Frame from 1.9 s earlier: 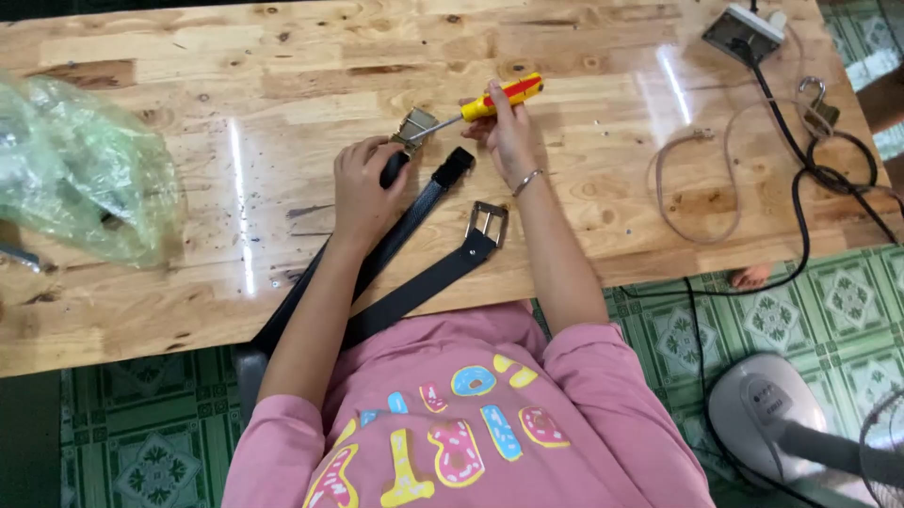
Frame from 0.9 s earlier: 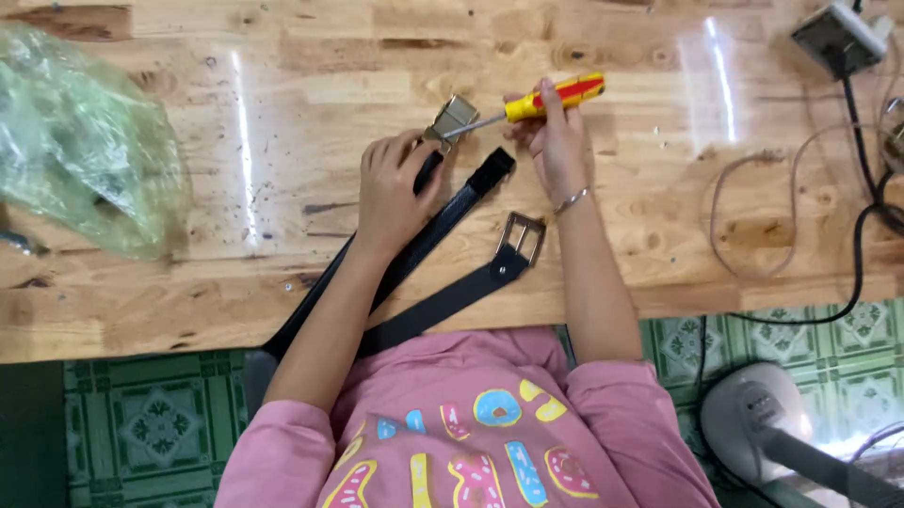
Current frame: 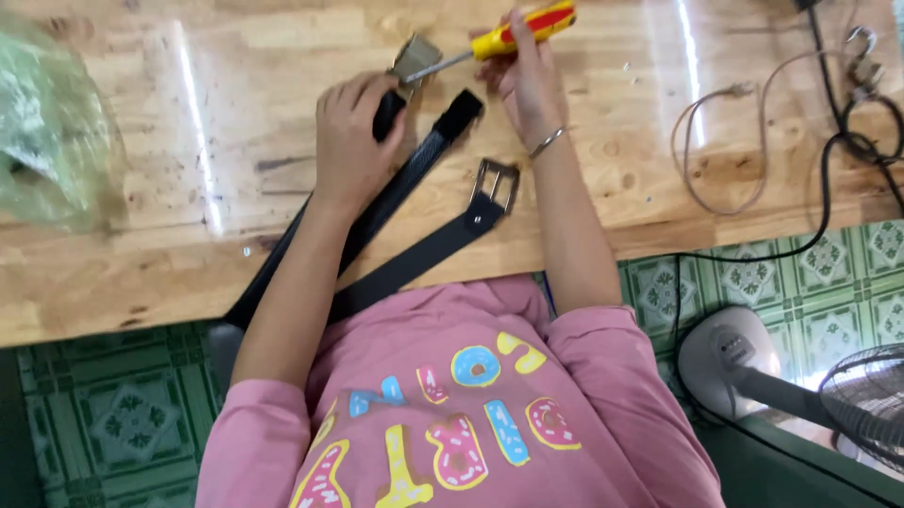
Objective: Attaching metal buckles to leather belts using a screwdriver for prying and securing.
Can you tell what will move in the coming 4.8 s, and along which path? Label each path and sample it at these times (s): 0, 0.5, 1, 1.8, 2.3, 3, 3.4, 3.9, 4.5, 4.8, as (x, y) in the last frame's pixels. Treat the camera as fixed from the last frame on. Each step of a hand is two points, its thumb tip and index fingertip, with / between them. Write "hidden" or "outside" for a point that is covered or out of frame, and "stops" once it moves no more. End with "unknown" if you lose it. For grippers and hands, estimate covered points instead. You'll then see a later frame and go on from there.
left hand: (402, 110)/(397, 84) (401, 110)/(399, 84) (402, 111)/(399, 86) (404, 113)/(391, 74) (402, 112)/(393, 81) (402, 111)/(399, 89) (404, 112)/(398, 92) (404, 111)/(400, 91) (404, 110)/(406, 93) (403, 112)/(412, 97)
right hand: (518, 15)/(501, 24) (512, 12)/(505, 15) (514, 12)/(509, 13) (524, 7)/(512, 16) (516, 8)/(507, 17) (514, 13)/(505, 23) (511, 12)/(506, 20) (509, 13)/(504, 22) (503, 13)/(498, 22) (498, 17)/(495, 23)

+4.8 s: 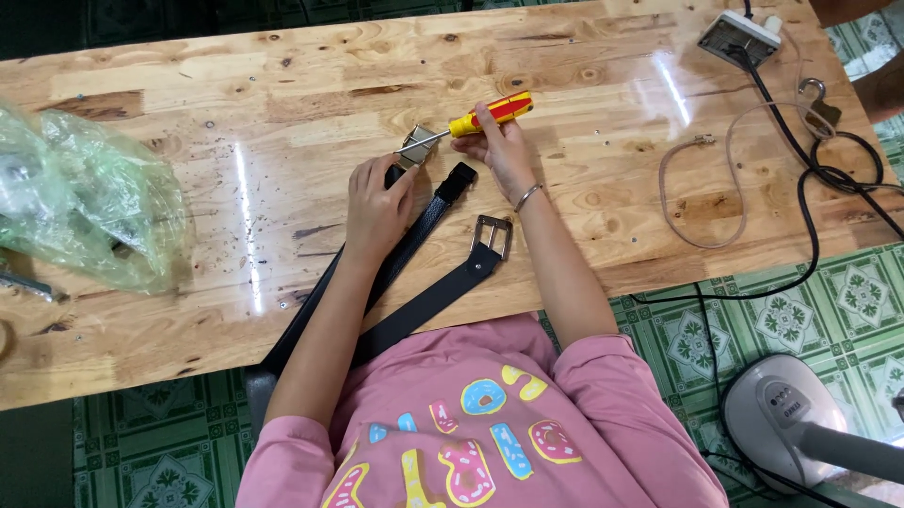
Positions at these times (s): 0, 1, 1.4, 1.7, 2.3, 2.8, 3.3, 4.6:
black belt with brass clamp buckle: (333, 264) (331, 268) (332, 269) (332, 269) (334, 268) (330, 274) (322, 280) (327, 273)
left hand: (409, 183)/(415, 171) (409, 181)/(403, 167) (410, 182)/(406, 169) (409, 183)/(406, 170) (409, 180)/(407, 170) (410, 183)/(397, 179) (378, 173)/(378, 169) (395, 180)/(402, 171)
right hand: (478, 107)/(480, 112) (491, 105)/(489, 112) (491, 105)/(488, 113) (491, 105)/(486, 113) (489, 108)/(490, 115) (497, 103)/(495, 110) (484, 107)/(481, 114) (489, 106)/(489, 114)

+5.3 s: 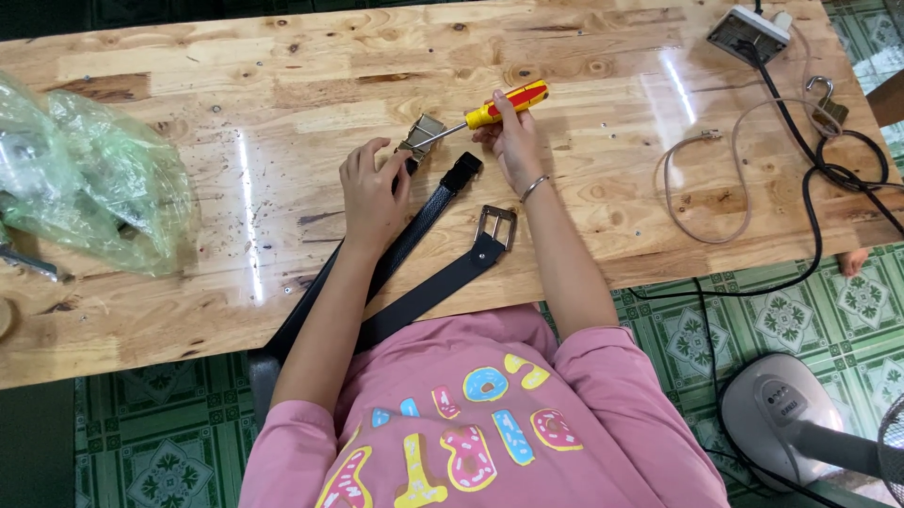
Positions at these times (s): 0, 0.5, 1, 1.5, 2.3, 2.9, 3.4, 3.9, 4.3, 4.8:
yellow and red screwdriver: (486, 114) (489, 112) (487, 114) (487, 114) (499, 119) (506, 115) (525, 121) stops
black belt with brass clamp buckle: (331, 260) (331, 260) (331, 259) (328, 262) (332, 259) (334, 258) (355, 242) stops
black belt with black buckle: (404, 244) (404, 244) (404, 244) (404, 244) (404, 244) (404, 244) (436, 202) (442, 198) stops
left hand: (401, 165)/(410, 157) (401, 168)/(408, 156) (398, 170)/(403, 159) (400, 168)/(399, 156) (416, 172)/(420, 150) (417, 169)/(419, 160) (460, 196)/(443, 168) (458, 196)/(442, 183) (463, 195)/(444, 186) (466, 196)/(444, 183)
right hand: (497, 94)/(495, 103) (497, 92)/(494, 100) (497, 93)/(491, 102) (498, 92)/(492, 101) (506, 89)/(500, 107) (517, 89)/(508, 102) (537, 91)/(537, 99) (531, 91)/(530, 94) (535, 88)/(528, 97) (536, 83)/(525, 92)

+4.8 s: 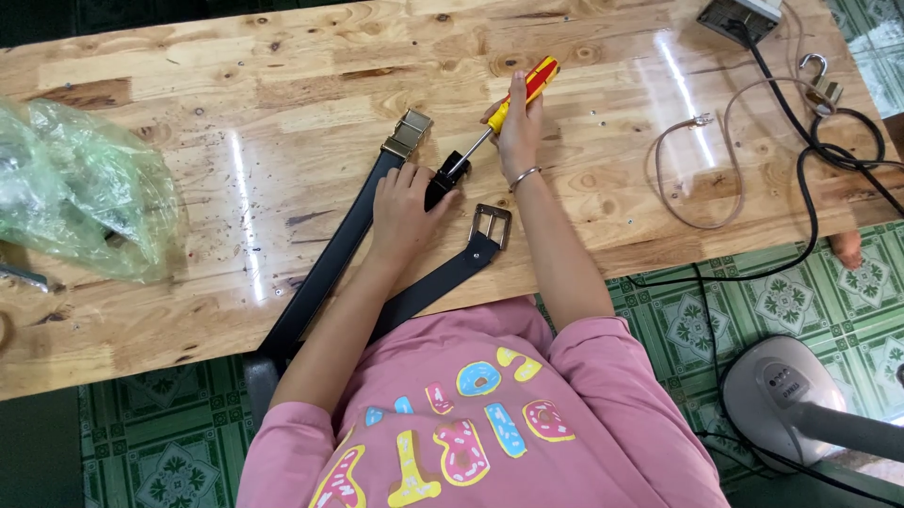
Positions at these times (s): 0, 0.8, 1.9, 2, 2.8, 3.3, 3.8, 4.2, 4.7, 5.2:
yellow and red screwdriver: (507, 111) (509, 107) (504, 113) (504, 113) (545, 108) (544, 106) (542, 107) (527, 110) (523, 105) (520, 105)
black belt with black buckle: (432, 196) (433, 195) (432, 193) (432, 193) (442, 186) (448, 181) (449, 179) (450, 176) (386, 250) (386, 250)
left hand: (455, 190)/(432, 178) (453, 190)/(430, 180) (453, 187)/(432, 181) (452, 189)/(431, 181) (458, 193)/(450, 173) (457, 192)/(451, 175) (455, 190)/(450, 174) (452, 191)/(449, 174) (474, 204)/(465, 208) (507, 270)/(458, 238)
right hand: (521, 71)/(511, 81) (531, 70)/(515, 85) (524, 76)/(507, 95) (525, 75)/(508, 95) (581, 76)/(558, 90) (577, 77)/(554, 91) (573, 77)/(551, 90) (543, 83)/(521, 107) (524, 68)/(525, 84) (515, 72)/(520, 81)

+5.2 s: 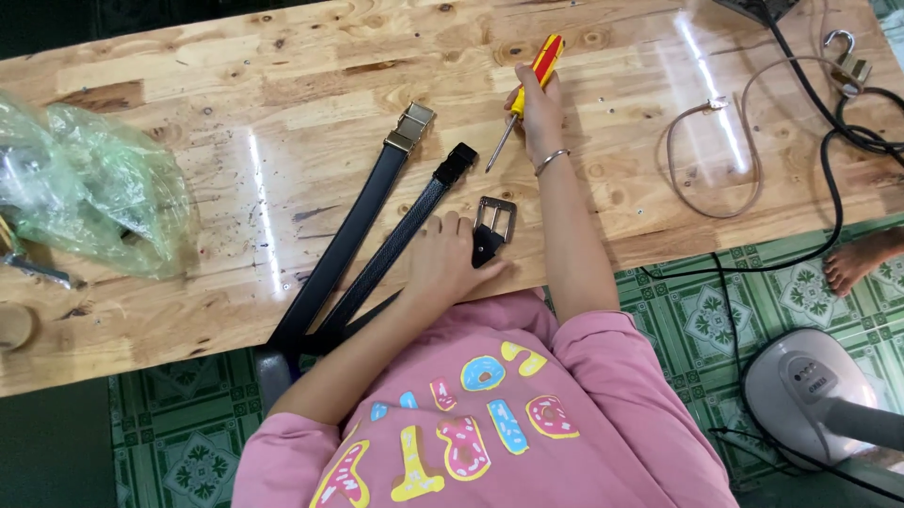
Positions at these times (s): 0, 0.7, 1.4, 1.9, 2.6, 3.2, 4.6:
yellow and red screwdriver: (524, 97) (525, 97) (528, 97) (497, 106) (474, 119) (454, 153) (449, 160)
black belt with black buckle: (393, 246) (393, 246) (378, 231) stops
black belt with silver pin buckle: (438, 279) (430, 264) (412, 228) (410, 251) stops
left hand: (512, 265)/(464, 234) (503, 227)/(475, 208) (464, 187)/(435, 171) (456, 234)/(434, 202) (450, 231)/(437, 204) stops
right hand: (519, 64)/(524, 73) (519, 65)/(524, 72) (525, 68)/(530, 75) (505, 74)/(497, 77) (466, 98)/(460, 96) (438, 175)/(431, 119) (449, 159)/(445, 132)

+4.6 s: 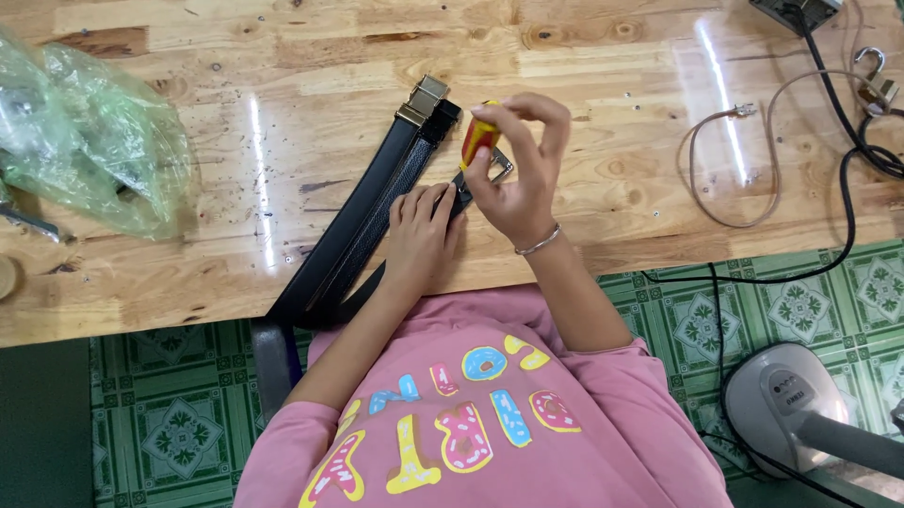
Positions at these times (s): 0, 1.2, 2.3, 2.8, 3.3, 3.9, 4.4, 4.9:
left hand: (463, 217)/(455, 188) (460, 215)/(461, 195) (473, 242)/(461, 245) (474, 243)/(460, 246) (474, 241)/(459, 247) (473, 241)/(458, 245) (483, 260)/(465, 267) (532, 473)/(535, 459)
right hand: (477, 139)/(478, 110) (470, 137)/(470, 124) (485, 132)/(501, 106) (500, 131)/(493, 107) (488, 145)/(479, 111) (466, 136)/(483, 116) (471, 125)/(475, 91) (455, 141)/(477, 114)

